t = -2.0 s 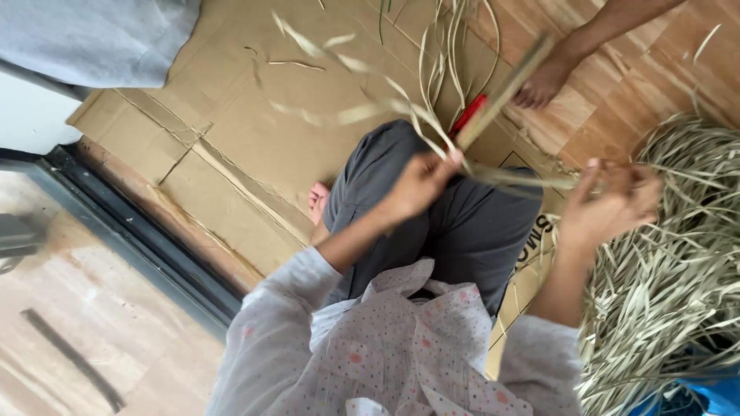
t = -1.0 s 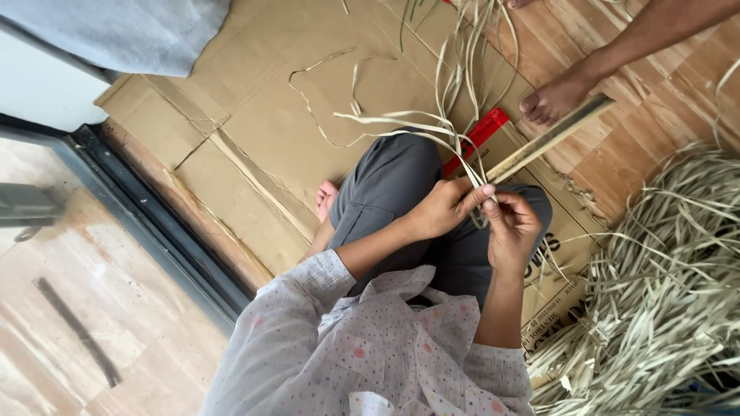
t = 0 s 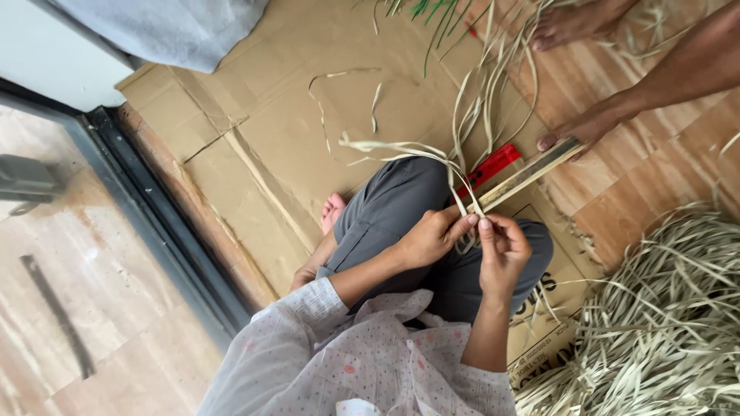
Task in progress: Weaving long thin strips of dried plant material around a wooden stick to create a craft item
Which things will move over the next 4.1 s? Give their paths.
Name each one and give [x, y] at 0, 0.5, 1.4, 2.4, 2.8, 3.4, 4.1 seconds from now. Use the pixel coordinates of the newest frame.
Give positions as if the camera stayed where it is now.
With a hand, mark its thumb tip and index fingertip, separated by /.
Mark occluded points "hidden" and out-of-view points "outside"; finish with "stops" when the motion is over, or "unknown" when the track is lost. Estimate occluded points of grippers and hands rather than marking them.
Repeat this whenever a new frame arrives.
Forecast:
flat bamboo stick: [511, 187] [512, 189] [547, 188] [551, 192] [542, 197] [467, 153] [541, 176]
small bunch of dried plant strips: [442, 162] [438, 168] [474, 151] [472, 184] [461, 192] [493, 196] [480, 192]
left hand: [477, 220]/[463, 235] [476, 223]/[458, 238] [506, 222]/[480, 231] [515, 224]/[494, 234] [507, 226]/[485, 241] [449, 173]/[438, 214] [515, 208]/[496, 232]
right hand: [483, 221]/[483, 219] [486, 224]/[485, 223] [513, 215]/[499, 220] [534, 215]/[502, 233] [530, 192]/[512, 198] [615, 189]/[587, 216] [532, 181]/[515, 212]

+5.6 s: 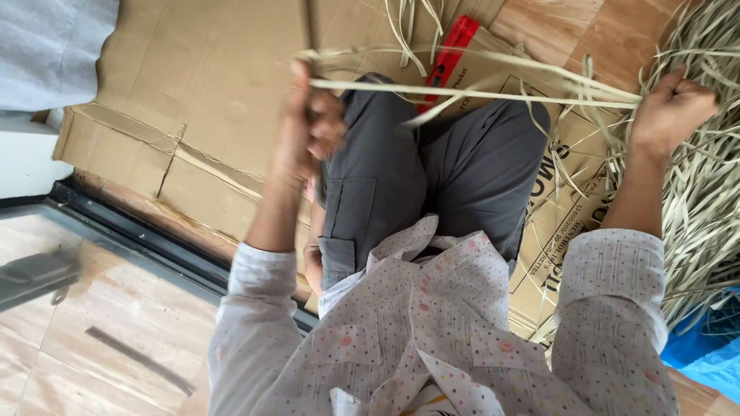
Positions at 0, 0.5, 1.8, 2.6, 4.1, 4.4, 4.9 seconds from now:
flat bamboo stick: [311, 69] [159, 125] [463, 89] [389, 98] [514, 107] [492, 117] [385, 117]
small bunch of dried plant strips: [497, 92] [509, 89] [453, 121] [494, 115] [483, 148] [514, 140] [533, 138]
left hand: [289, 68]/[309, 112] [173, 167]/[173, 167] [448, 118]/[438, 162] [373, 108]/[379, 155] [481, 159]/[470, 187] [465, 162]/[448, 198] [369, 137]/[367, 182]
right hand: [685, 65]/[654, 101] [631, 59]/[624, 69] [526, 83]/[509, 129] [645, 78]/[615, 120] [509, 98]/[516, 131] [570, 100]/[557, 124] [632, 114]/[617, 134]

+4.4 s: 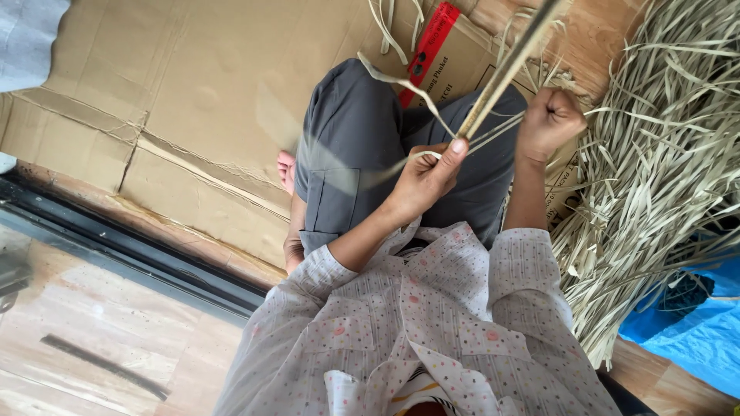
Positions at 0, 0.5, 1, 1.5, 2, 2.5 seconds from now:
flat bamboo stick: [488, 99] [381, 96] [77, 82] [475, 90] [490, 55] [478, 78]
small bunch of dried plant strips: [503, 127] [521, 126] [538, 68] [476, 96] [446, 102] [444, 109]
left hand: [461, 145]/[442, 183] [364, 117]/[361, 165] [34, 79]/[111, 115] [454, 143]/[428, 163] [461, 111]/[440, 153] [453, 122]/[450, 148]
right hand: [553, 90]/[542, 114] [609, 106]/[596, 125] [647, 99]/[632, 115] [526, 62]/[508, 102] [470, 73]/[466, 111] [494, 66]/[497, 52]

